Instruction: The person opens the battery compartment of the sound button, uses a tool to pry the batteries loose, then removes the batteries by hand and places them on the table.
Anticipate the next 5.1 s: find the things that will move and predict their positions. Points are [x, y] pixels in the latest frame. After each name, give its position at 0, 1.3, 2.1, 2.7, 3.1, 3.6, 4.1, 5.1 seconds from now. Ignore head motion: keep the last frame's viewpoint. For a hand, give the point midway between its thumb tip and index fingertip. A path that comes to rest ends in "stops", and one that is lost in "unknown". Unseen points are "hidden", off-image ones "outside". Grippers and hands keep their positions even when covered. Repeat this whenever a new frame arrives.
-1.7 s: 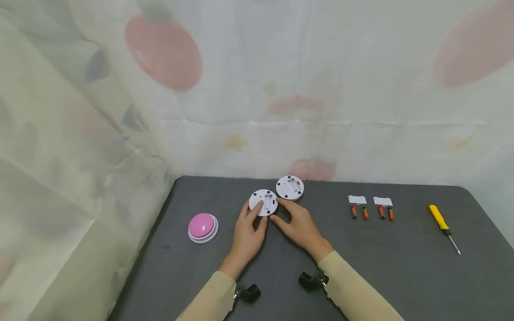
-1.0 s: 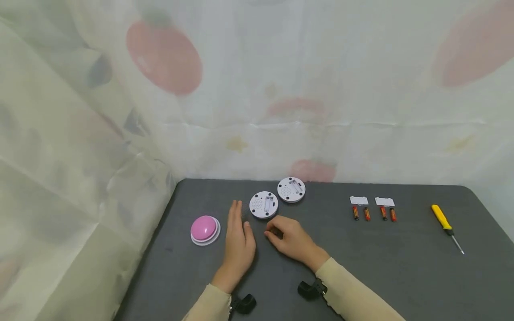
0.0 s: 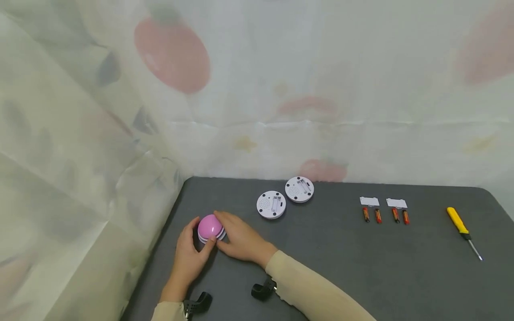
pink sound button with white base: [211, 229] [238, 244] [287, 256] [303, 249] [303, 247] [304, 242] stops
left hand: [200, 229] [230, 246] [278, 261] [298, 253] [295, 248] [294, 243] [291, 236] [285, 240]
right hand: [209, 227] [234, 243] [283, 256] [298, 247] [295, 245] [299, 237] [308, 228] [301, 235]

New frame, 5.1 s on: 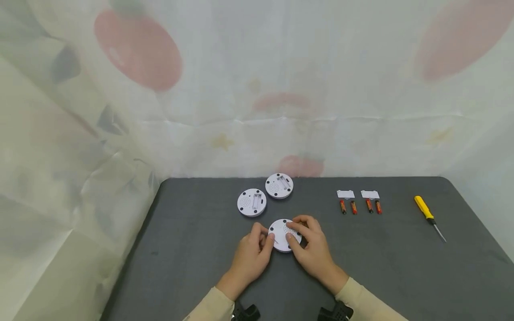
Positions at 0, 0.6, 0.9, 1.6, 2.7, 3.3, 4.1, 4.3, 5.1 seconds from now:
white battery cover: [287, 242] [285, 247] [285, 247] [285, 250] [284, 249] [281, 247] hidden hidden [305, 208]
left hand: [266, 236] [275, 238] [278, 241] [279, 245] [279, 246] [281, 247] [280, 244] stops
right hand: [282, 231] [276, 238] [279, 245] [281, 253] [279, 251] [277, 254] [286, 242] [288, 239] [303, 214]

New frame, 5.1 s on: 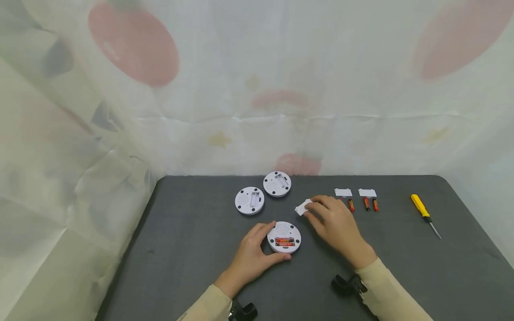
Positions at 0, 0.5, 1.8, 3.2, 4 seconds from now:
white battery cover: [304, 207] [316, 200] stops
yellow-handled screwdriver: [424, 213] [424, 213] [424, 213] [408, 202] hidden
right hand: [301, 212] [313, 204] [343, 189] [406, 200] unknown

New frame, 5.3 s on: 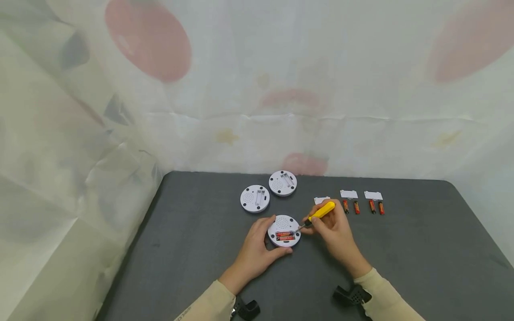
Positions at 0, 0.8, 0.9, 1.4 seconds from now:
right hand: [310, 214] [317, 206] [319, 205] unknown

